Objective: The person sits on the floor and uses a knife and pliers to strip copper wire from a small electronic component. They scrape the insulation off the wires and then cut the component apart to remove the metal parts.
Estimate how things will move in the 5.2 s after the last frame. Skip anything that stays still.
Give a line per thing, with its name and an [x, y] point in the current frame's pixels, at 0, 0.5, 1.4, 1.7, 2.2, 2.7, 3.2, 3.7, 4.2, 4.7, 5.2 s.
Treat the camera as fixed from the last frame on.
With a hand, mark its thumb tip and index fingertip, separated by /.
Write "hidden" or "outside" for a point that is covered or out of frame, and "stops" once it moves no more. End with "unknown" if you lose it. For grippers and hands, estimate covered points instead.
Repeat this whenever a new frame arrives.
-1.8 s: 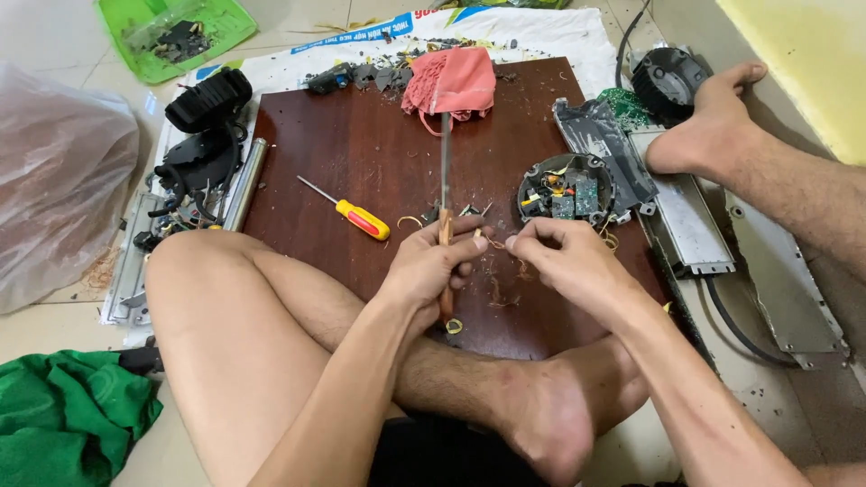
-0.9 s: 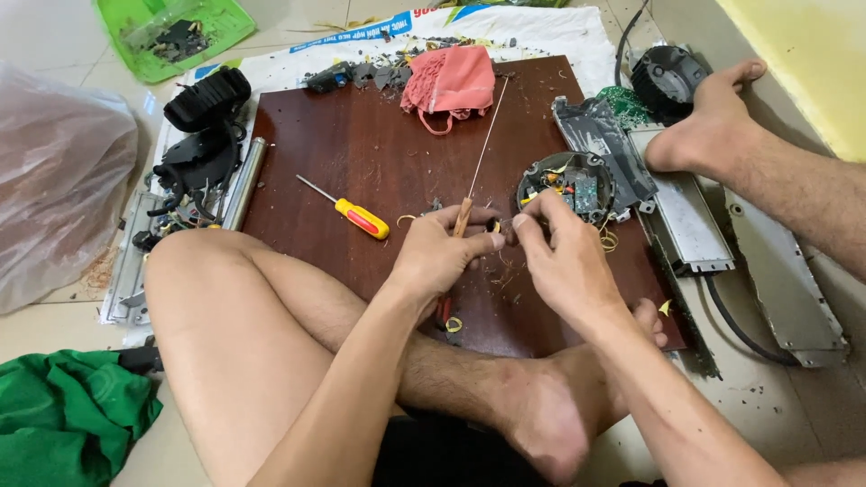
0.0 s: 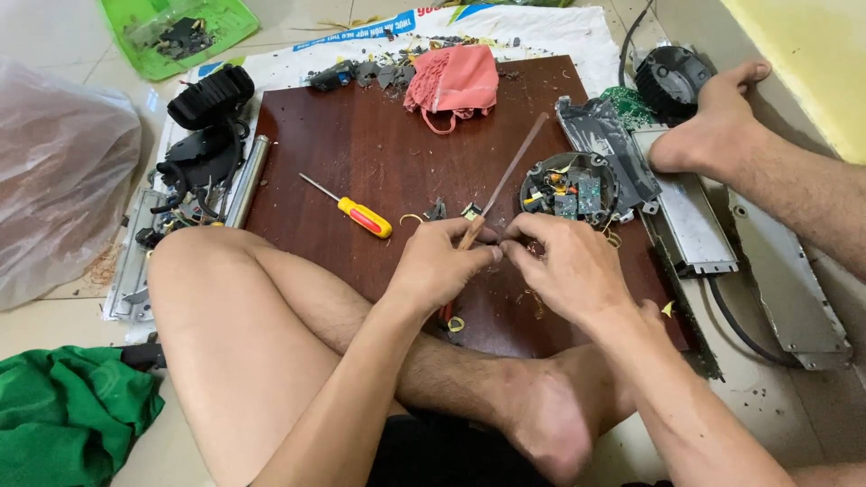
wooden-handled knife: [484, 212] [467, 201] [458, 198] [467, 195] [497, 220] [406, 183] [430, 195] [468, 200] [461, 205] [464, 199] [381, 203]
small copper coil component: [497, 249] [495, 238] [488, 230] [494, 231] [492, 244] [456, 208] [477, 223] [495, 221] [488, 236] [483, 230] [506, 209]
thin crinkled copper wire: [521, 289] [523, 278] [511, 266] [502, 277] [522, 293] [523, 286] [512, 286] [508, 281] [506, 283] [517, 279] [530, 281]
left hand: [499, 257]/[496, 241] [495, 250]/[498, 228] [487, 239]/[486, 226] [491, 234]/[490, 222] [490, 252]/[492, 240] [456, 209]/[451, 205] [473, 224]/[466, 219] [497, 231]/[491, 239] [486, 234]/[477, 249] [480, 234]/[475, 243] [415, 229]/[409, 226]
right hand: [516, 251]/[509, 248] [532, 242]/[529, 252] [550, 233]/[556, 178] [505, 237]/[496, 231] [537, 218]/[528, 227] [544, 223]/[537, 233] [511, 239]/[499, 231] [511, 239]/[502, 234] [506, 254]/[495, 249] [514, 242]/[503, 241] [539, 214]/[529, 210]

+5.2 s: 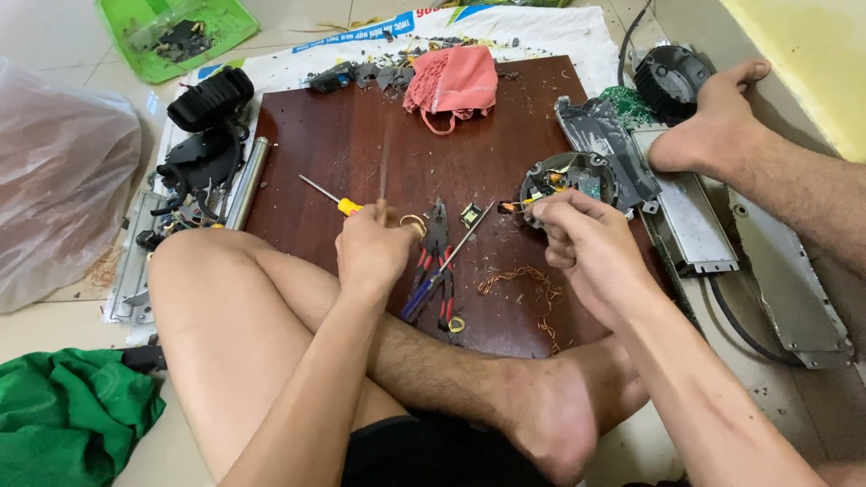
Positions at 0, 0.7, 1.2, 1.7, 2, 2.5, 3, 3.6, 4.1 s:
wooden-handled knife: [382, 203] [451, 198] [441, 200] [472, 203] [471, 209] [435, 247] stops
small copper coil component: [506, 208] [490, 214] [469, 230] [513, 260] [514, 227] [511, 230] [465, 217] [448, 212] [444, 220]
left hand: [415, 228]/[410, 226] [491, 214]/[481, 211] [461, 231]/[463, 232] [503, 243]/[493, 212] [504, 246]/[493, 233] [511, 258]/[505, 205] [467, 202]/[470, 201] [447, 208]/[450, 195] [439, 210]/[448, 205]
right hand: [539, 213]/[529, 209] [521, 217]/[531, 217] [546, 208]/[541, 208] [540, 206]/[542, 209] [552, 202]/[546, 202] [552, 204]/[539, 202] [580, 200]/[574, 198] [591, 196]/[586, 194] [602, 193]/[596, 196]

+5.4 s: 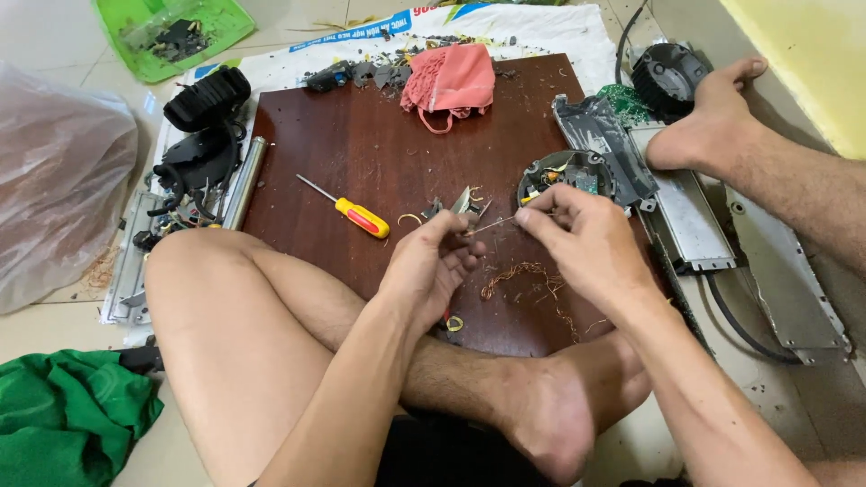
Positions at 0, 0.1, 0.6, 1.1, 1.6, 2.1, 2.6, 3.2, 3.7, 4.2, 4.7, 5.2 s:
small copper coil component: [457, 237] [470, 243] [440, 229] [500, 227] [489, 234] [474, 229] [493, 234] [469, 232] [454, 225] [438, 224] [499, 226] [511, 228]
thin crinkled copper wire: [536, 275] [537, 273] [537, 275] [538, 274] [540, 268] [537, 268] [516, 284] [533, 274] [536, 272] [538, 274] [508, 298] [536, 276]
left hand: [474, 223]/[474, 218] [476, 227]/[483, 220] [438, 213]/[436, 209] [503, 247]/[499, 212] [487, 234]/[502, 230] [458, 206]/[470, 218] [489, 227]/[479, 231] [473, 226]/[480, 215] [451, 222]/[458, 215] [437, 212]/[430, 214] [492, 224]/[490, 218] [461, 228]/[462, 217]
right hand: [531, 218]/[523, 223] [538, 214]/[533, 214] [552, 202]/[549, 203] [561, 190]/[555, 197] [622, 176]/[619, 184] [553, 215]/[581, 168] [514, 238]/[510, 230] [539, 214]/[538, 215] [563, 202]/[557, 202] [575, 199]/[574, 199] [502, 248]/[492, 213] [567, 198]/[554, 195]

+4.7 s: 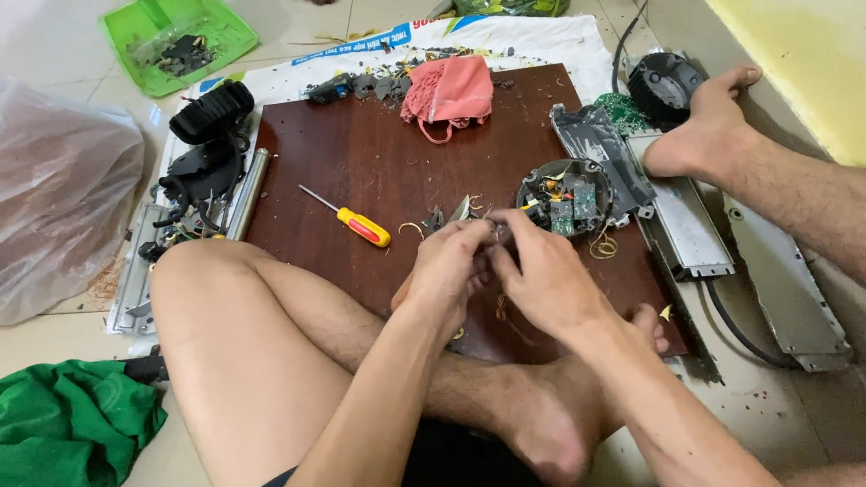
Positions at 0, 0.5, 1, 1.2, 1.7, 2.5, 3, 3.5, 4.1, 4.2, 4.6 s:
small copper coil component: [497, 233] [508, 234] [521, 236] [527, 237] [522, 245] [500, 237] [487, 233] [451, 201] hidden hidden hidden
thin crinkled copper wire: [506, 304] [533, 282] [541, 283] [543, 284] [545, 285] [523, 306] [525, 311] [538, 293] [518, 317] [511, 311] [484, 286]
round black housing with circuit board: [564, 200] [564, 200] [564, 200] [564, 200] [564, 200] [564, 200] [564, 200] [564, 200] [523, 227] [521, 225] [531, 147]
left hand: [489, 231]/[488, 225] [459, 235]/[460, 224] [519, 259]/[516, 232] [517, 252]/[500, 200] [519, 255]/[527, 237] [503, 213]/[494, 222] [488, 230]/[482, 228] [446, 191]/[443, 191] [411, 210]/[412, 212] [414, 209]/[415, 211] [432, 185]/[432, 186]
right hand: [500, 254]/[490, 221] [562, 205]/[550, 203] [551, 204]/[537, 206] [545, 209]/[531, 214] [552, 205]/[540, 211] [520, 240]/[508, 201] [506, 230]/[498, 228] [468, 192]/[462, 190] [464, 259]/[488, 239] [491, 269]/[489, 231] [533, 205]/[530, 171]

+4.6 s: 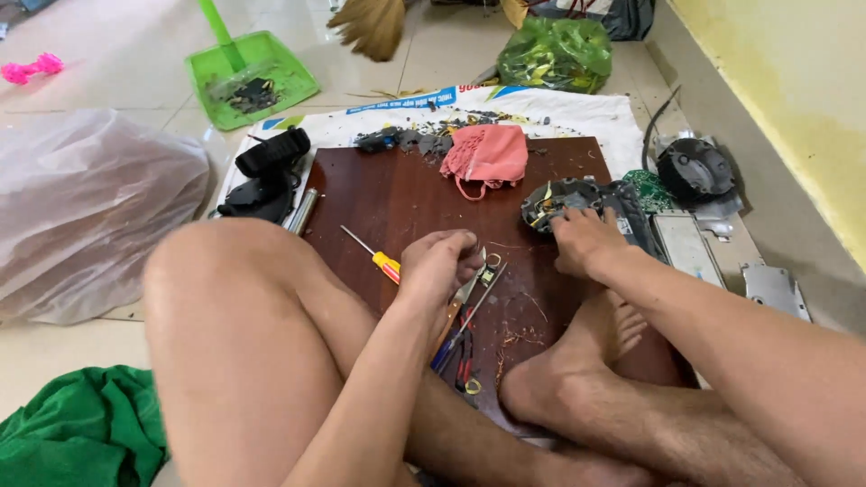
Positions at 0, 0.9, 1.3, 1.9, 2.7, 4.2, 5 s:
small copper coil component: hidden hidden hidden hidden [453, 303] [465, 331] [454, 333]
thin crinkled copper wire: [514, 338] [526, 340] [536, 333] [493, 337] [496, 331] [502, 307] [490, 343]
left hand: [472, 241]/[470, 240] [507, 206]/[502, 201] [517, 245]/[508, 243] [502, 287]/[492, 279] [461, 289]/[456, 294] [466, 328]/[463, 325] [457, 341]/[465, 336]
right hand: [559, 260]/[557, 228] [532, 244]/[539, 224] [538, 287]/[515, 235] [514, 307]/[526, 256] [511, 315]/[511, 317] [488, 344]/[497, 353] [508, 326]/[518, 302]

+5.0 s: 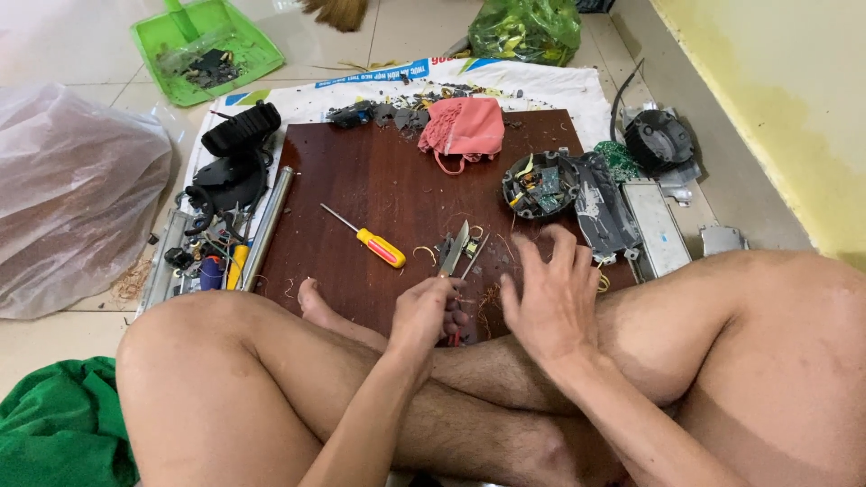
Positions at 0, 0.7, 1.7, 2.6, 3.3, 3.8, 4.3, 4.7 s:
small copper coil component: [454, 283] [445, 285] [453, 291] [457, 282] [457, 280] [439, 276] [448, 273] [429, 279]
left hand: [456, 290]/[462, 288] [438, 268]/[441, 274] [442, 270]/[449, 286] [458, 274]/[460, 276] [452, 267]/[458, 272] [427, 258]/[432, 272] [438, 257]/[438, 268] [417, 259]/[417, 275]
right hand: [505, 275]/[514, 252] [492, 280]/[490, 285] [519, 267]/[509, 269] [490, 278]/[489, 281] [510, 258]/[510, 264] [507, 259]/[507, 265] [527, 248]/[524, 256] [532, 244]/[530, 251]

